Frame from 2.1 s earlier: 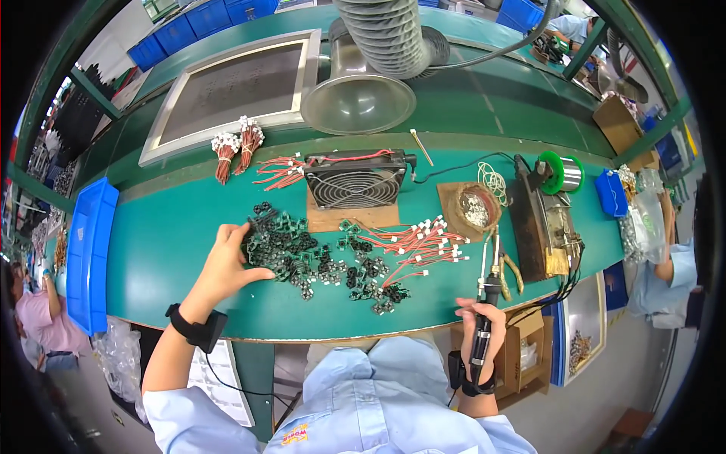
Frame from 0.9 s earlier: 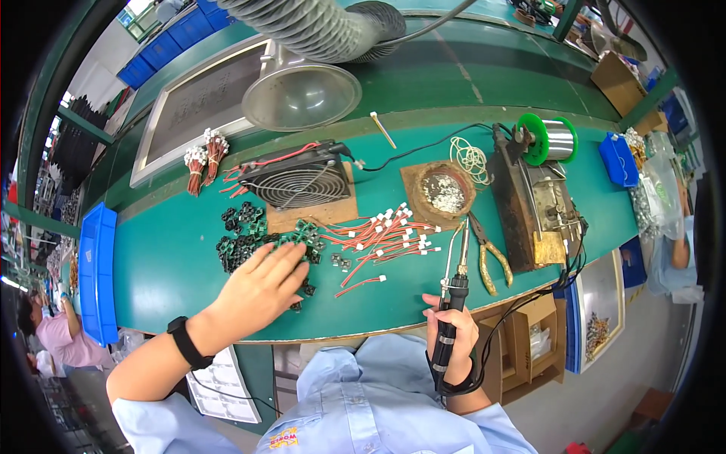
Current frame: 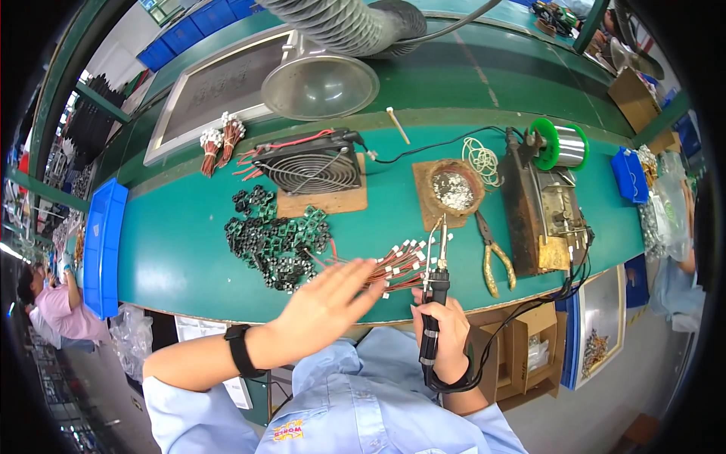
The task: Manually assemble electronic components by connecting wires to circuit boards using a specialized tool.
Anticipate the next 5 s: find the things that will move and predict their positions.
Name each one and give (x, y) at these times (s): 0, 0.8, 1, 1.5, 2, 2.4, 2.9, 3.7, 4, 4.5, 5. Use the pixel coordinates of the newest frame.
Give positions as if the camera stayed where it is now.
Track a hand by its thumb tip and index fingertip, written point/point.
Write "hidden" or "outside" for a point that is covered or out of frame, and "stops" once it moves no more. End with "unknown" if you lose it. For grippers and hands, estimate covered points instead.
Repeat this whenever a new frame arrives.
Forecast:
black soldering iron with solder feed tube: (437, 292) (374, 299) (360, 299) (354, 306) (402, 299) (415, 291) (406, 280) (352, 277) (344, 283) stops
small green circuit board with black buttons: hidden hidden hidden hidden hidden hidden (316, 316) (306, 321) (300, 328) (301, 332) (304, 333)
red and black wire with white plug: hidden (340, 322) (324, 322) (331, 325) (343, 323) (355, 322) (370, 319) (316, 324) (308, 331) stops
left hand: (347, 298)/(372, 277) (325, 327)/(324, 319) (319, 339)/(318, 322) (320, 338)/(319, 330) (316, 328)/(312, 319) (300, 297)/(293, 289) (310, 324)/(316, 304) (293, 312)/(315, 308) (287, 317)/(311, 314) (290, 323)/(314, 318) (293, 325)/(316, 321)
right hand: (419, 310)/(428, 306) (354, 323)/(353, 332) (334, 331)/(334, 334) (349, 341)/(341, 331) (369, 336)/(375, 322) (379, 322)/(399, 312) (371, 323)/(402, 297) (321, 329)/(340, 306) (311, 336)/(325, 313) (315, 340)/(332, 319) (314, 340)/(334, 317)

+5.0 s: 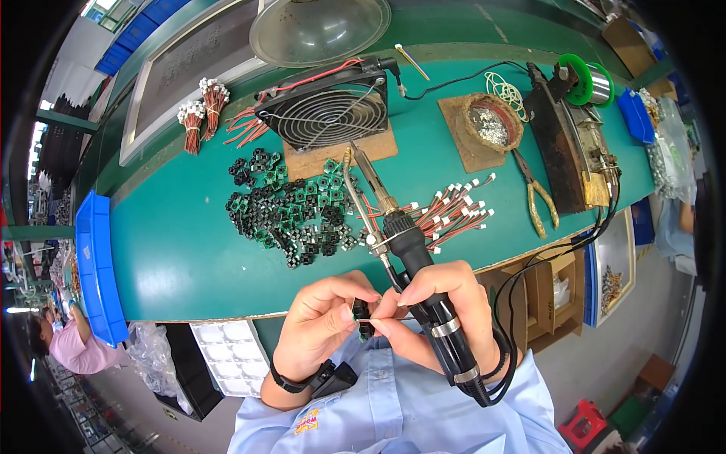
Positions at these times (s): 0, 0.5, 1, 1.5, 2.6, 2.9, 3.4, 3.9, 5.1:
black soldering iron with solder feed tube: (412, 250) (411, 251) (412, 251) (412, 248) (411, 251) (408, 254) (407, 259) (434, 232) (431, 309)
small green circuit board with black buttons: (363, 318) (363, 316) (365, 315) (367, 315) (369, 314) (369, 317) (372, 319) (376, 302) (353, 252)
red and black wire with white plug: (379, 320) (379, 320) (382, 317) (384, 315) (388, 317) (388, 319) (387, 323) (403, 287) (381, 221)
left hand: (348, 311)/(373, 298) (347, 310)/(374, 295) (351, 311)/(374, 292) (353, 311)/(372, 292) (354, 314)/(370, 298) (355, 317)/(373, 300) (358, 320)/(372, 304) (373, 304)/(370, 293) (348, 253)/(343, 251)
right hand: (380, 324)/(410, 292) (381, 325)/(409, 291) (384, 320)/(410, 288) (385, 320)/(411, 288) (385, 320)/(412, 292) (392, 323)/(407, 301) (391, 327)/(408, 303) (407, 296)/(421, 268) (431, 340)/(429, 319)

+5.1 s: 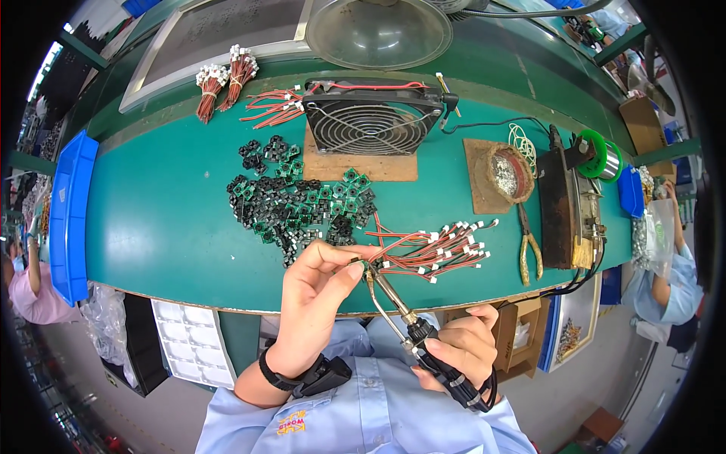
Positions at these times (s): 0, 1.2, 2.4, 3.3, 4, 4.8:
black soldering iron with solder feed tube: (422, 334) (422, 333) (518, 262) (427, 256) (415, 296) (437, 271)
small green circuit board with black buttons: (363, 268) (363, 266) (344, 267) (286, 286) (385, 336) (371, 312)
red and black wire with white plug: (397, 244) (399, 242) (388, 239) (318, 252) (423, 300) (400, 298)
red and black wire with white plug: hidden hidden hidden (397, 264) (396, 287) (395, 326)
left hand: (358, 268)/(354, 265) (360, 268)/(358, 264) (329, 265)/(330, 264) (277, 286)/(274, 279) (385, 334)/(392, 320) (361, 310)/(371, 290)
right hand: (415, 362)/(422, 344) (411, 362)/(425, 342) (510, 253)/(532, 231) (407, 279)/(407, 271) (416, 329)/(403, 319) (397, 327)/(434, 292)

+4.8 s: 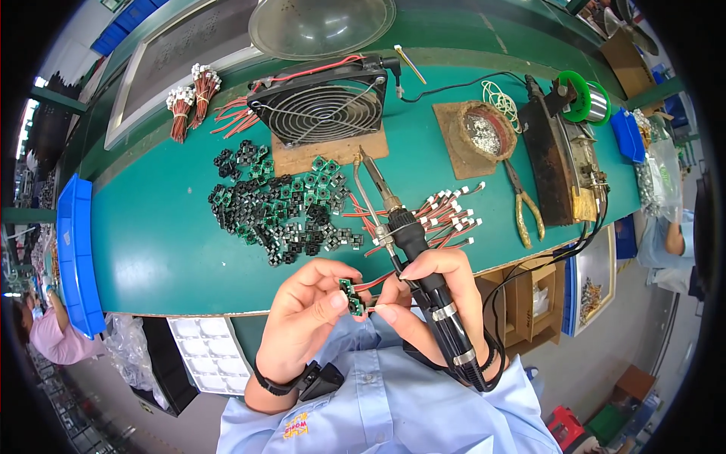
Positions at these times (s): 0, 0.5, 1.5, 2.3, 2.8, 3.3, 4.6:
black soldering iron with solder feed tube: (413, 245) (393, 255) (392, 255) (400, 248) (497, 267) (420, 326) (419, 326)
small green circuit board with black buttons: (352, 297) (345, 304) (358, 300) (353, 297) (314, 261) (307, 255) (308, 255)
red and black wire with white plug: (380, 279) (364, 295) (373, 292) (376, 291) (327, 237) (312, 230) (313, 230)
red and black wire with white plug: (375, 309) (361, 324) (371, 320) (376, 311) (370, 250) (358, 232) (360, 230)
left hand: (340, 297)/(350, 274) (331, 300)/(339, 283) (328, 301)/(344, 281) (333, 307)/(338, 288) (315, 263)/(320, 259) stops
right hand: (381, 310)/(411, 268) (362, 326)/(390, 287) (360, 325)/(389, 286) (374, 317)/(387, 277) (445, 355)/(487, 278) (415, 358)/(422, 333) (415, 358)/(421, 336)

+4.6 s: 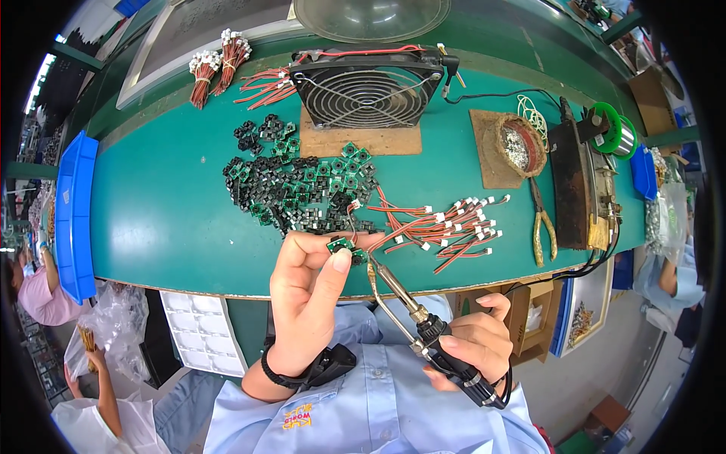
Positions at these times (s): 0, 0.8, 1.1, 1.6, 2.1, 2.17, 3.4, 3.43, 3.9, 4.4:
black soldering iron with solder feed tube: (432, 331) (532, 259) (527, 256) (449, 257) (507, 249) (504, 249) (431, 255) (430, 255) (418, 259) (424, 258)
small green circuit board with black buttons: (346, 250) (343, 256) (177, 243) (166, 244) stops
red and black wire with white plug: (353, 222) (364, 229) (187, 221) (175, 222) stops
red and black wire with white plug: (402, 229) (413, 247) (205, 212) (182, 228) stops
red and black wire with white plug: hidden hidden hidden (469, 248) (461, 255) (462, 256) (391, 321) stops
left hand: (345, 255)/(339, 249) (331, 254)/(335, 253) (167, 249)/(173, 241) (156, 246)/(151, 241) (377, 245)/(376, 222) (381, 246)/(377, 224) (351, 314)/(372, 296) stops
right hand: (422, 362)/(436, 342) (507, 262)/(535, 238) (503, 260)/(521, 241) (450, 281)/(442, 273) (462, 270)/(493, 264) (458, 274)/(492, 263) (390, 321)/(427, 288) (388, 323)/(426, 290) (381, 326)/(416, 300) (383, 325)/(421, 299)

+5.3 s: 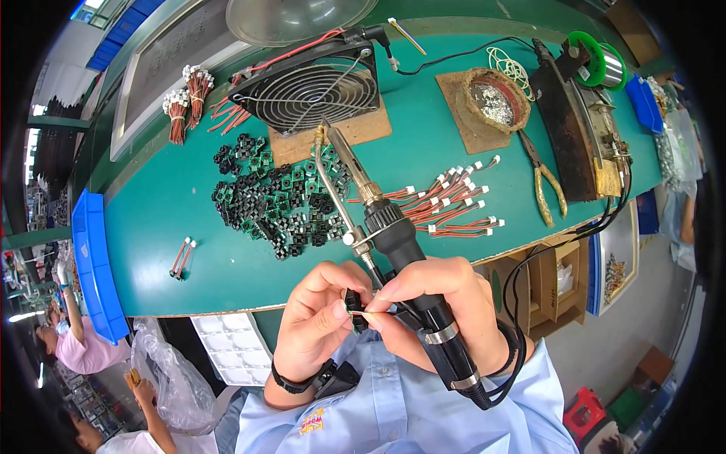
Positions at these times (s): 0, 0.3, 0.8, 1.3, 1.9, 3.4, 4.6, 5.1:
black soldering iron with solder feed tube: (398, 241) (398, 241) (394, 241) (431, 223) (451, 313) (442, 319) (538, 215) (463, 235)
small green circuit board with black buttons: (354, 311) (355, 310) (359, 314) (369, 305) (349, 255) (344, 258) (311, 262) (298, 282)
red and black wire with white plug: (370, 312) (371, 312) (374, 317) (402, 293) (383, 217) (382, 220) (349, 224) (330, 241)
right hand: (372, 317)/(396, 285) (371, 318)/(396, 286) (374, 318)/(397, 281) (402, 296)/(424, 258) (439, 346)/(452, 321) (436, 347)/(439, 331) (513, 203)/(530, 176) (469, 246)/(459, 242)

